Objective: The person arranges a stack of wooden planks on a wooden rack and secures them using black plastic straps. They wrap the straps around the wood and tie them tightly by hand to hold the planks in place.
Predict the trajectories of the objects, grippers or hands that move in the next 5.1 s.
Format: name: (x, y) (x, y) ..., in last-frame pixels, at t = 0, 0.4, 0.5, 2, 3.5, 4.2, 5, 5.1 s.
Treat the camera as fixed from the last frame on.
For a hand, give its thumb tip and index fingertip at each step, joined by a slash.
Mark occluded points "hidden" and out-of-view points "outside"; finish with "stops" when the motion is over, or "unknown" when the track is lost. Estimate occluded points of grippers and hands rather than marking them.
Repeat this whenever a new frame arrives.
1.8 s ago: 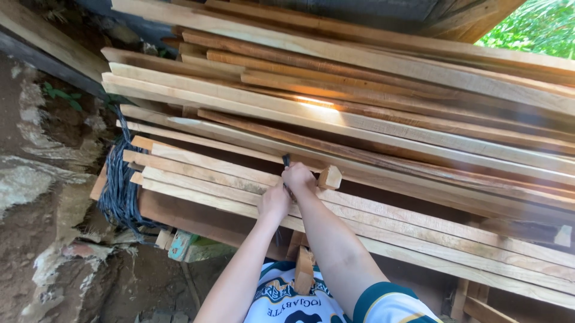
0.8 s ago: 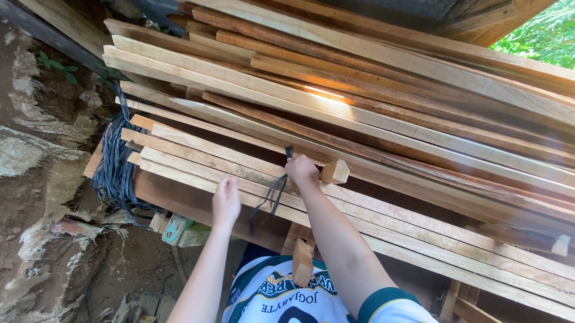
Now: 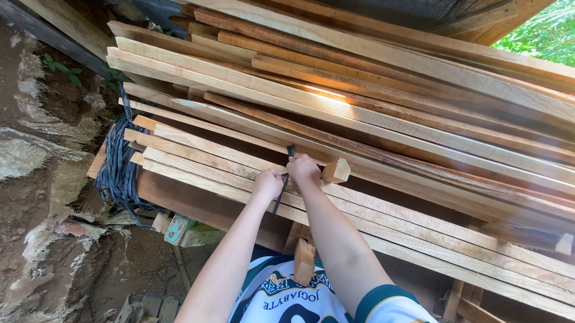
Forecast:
black plastic strap: (286, 179) (285, 179) (286, 179) (289, 174) (288, 171) (288, 174) (287, 168) (288, 167)
left hand: (279, 177)/(280, 182) (281, 159)/(287, 185) (285, 163)/(287, 184) (287, 176)/(283, 189) (288, 176)/(283, 190) (287, 175)/(285, 188) (285, 179)/(287, 189) (286, 180)/(289, 190)

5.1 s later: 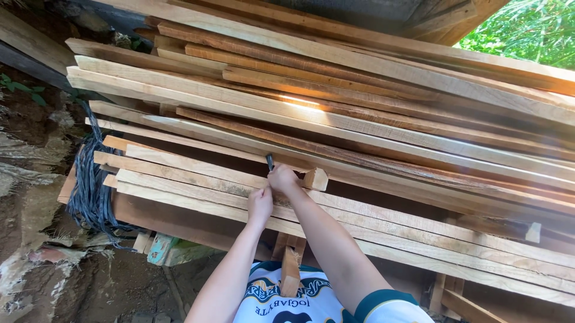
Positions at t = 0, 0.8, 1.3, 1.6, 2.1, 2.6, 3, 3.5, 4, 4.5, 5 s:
left hand: (268, 189)/(272, 199) (270, 188)/(271, 203) (251, 183)/(251, 187) (262, 156)/(262, 160) (260, 177)/(264, 161) (261, 175)/(254, 154) (264, 176)/(267, 168) (260, 178)/(262, 177) (268, 174)/(267, 175) stops
right hand: (272, 173)/(276, 175) (267, 167)/(267, 171) (264, 166)/(267, 163) (264, 173)/(265, 176) (268, 169)/(267, 179) (268, 165)/(266, 175) (268, 164)/(267, 174) (269, 166)/(267, 174) (268, 169)/(276, 163) (272, 175)/(267, 172) (276, 182)/(274, 179)

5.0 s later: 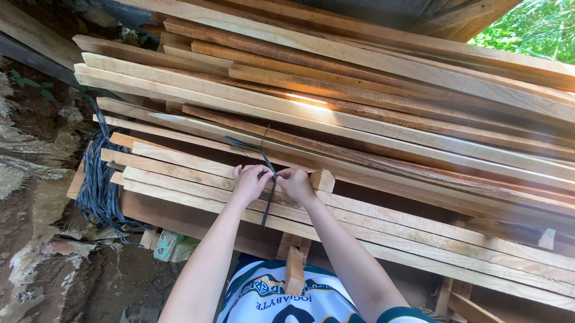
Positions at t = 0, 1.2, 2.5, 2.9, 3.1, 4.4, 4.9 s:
left hand: (270, 175)/(270, 174) (269, 176)/(270, 175) (264, 165)/(261, 164) (264, 166)/(262, 164) (263, 164)/(262, 165) (263, 164)/(260, 166) (269, 156)/(266, 161)

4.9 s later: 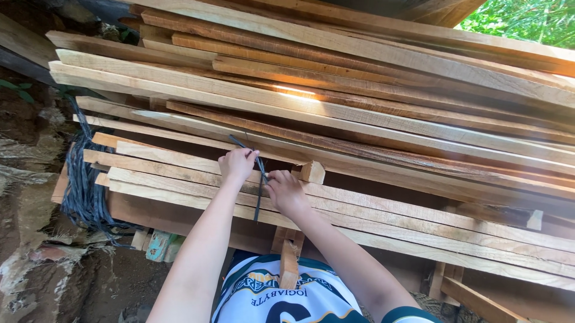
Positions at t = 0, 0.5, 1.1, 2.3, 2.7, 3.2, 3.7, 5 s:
left hand: (257, 154)/(255, 159) (257, 153)/(255, 155) (262, 151)/(258, 151) (262, 172)/(261, 173) (262, 171)/(260, 171) (261, 169)/(259, 170) (255, 198)/(245, 173) (253, 206)/(261, 208)
right hand: (264, 186)/(271, 187) (263, 194)/(270, 191) (262, 185)/(267, 173) (261, 152)/(257, 157) (259, 159)/(256, 164) (262, 150)/(256, 155) (257, 167)/(261, 169) (244, 177)/(274, 181)

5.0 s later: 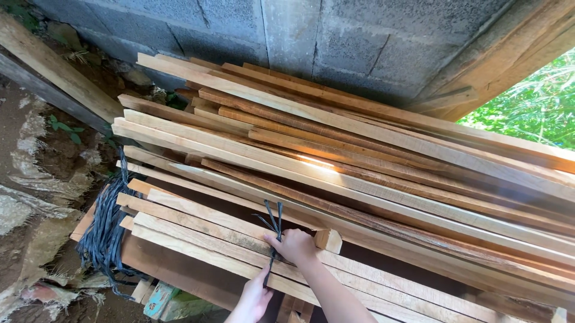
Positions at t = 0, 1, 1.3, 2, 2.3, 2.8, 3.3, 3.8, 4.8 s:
left hand: (266, 268)/(273, 272) (265, 267)/(269, 270) (262, 268)/(266, 272) (242, 293)/(243, 255) (238, 295)/(240, 256) (241, 291)/(240, 254) (163, 251)/(168, 249) (106, 226)/(106, 219) (114, 226)/(119, 221)
right hand: (264, 237)/(291, 245) (269, 240)/(282, 230) (270, 274)/(286, 237) (275, 297)/(290, 237) (274, 297)/(289, 238) (270, 298)/(288, 238) (182, 243)/(194, 227) (103, 211)/(111, 206) (128, 203)/(129, 203)

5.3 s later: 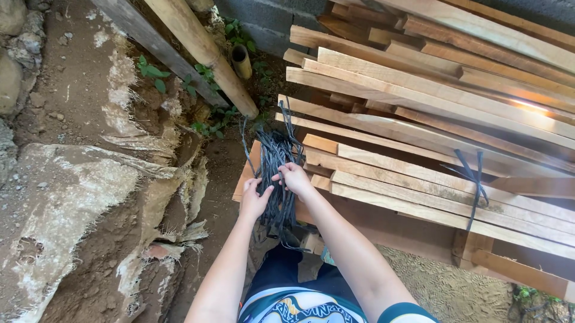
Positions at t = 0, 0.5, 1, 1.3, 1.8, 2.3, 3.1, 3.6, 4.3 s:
black plastic strap: hidden (280, 173) (325, 173) (397, 180) (514, 225) (548, 244) (566, 245) (570, 241) outside
left hand: (272, 187)/(262, 180) (269, 187)/(261, 180) (269, 193)/(262, 185) (295, 200)/(288, 194) (389, 223)/(382, 214) (456, 238)/(451, 228) (563, 261)/(540, 233) (553, 258)/(550, 231) (563, 247)/(558, 223)
right hand: (282, 167)/(279, 169) (275, 165)/(275, 163) (313, 154)/(306, 161) (391, 170)/(380, 166) (515, 213)/(499, 207) (548, 236)/(533, 229) (566, 257)/(571, 240) (568, 249)/(574, 232) outside/(552, 280)

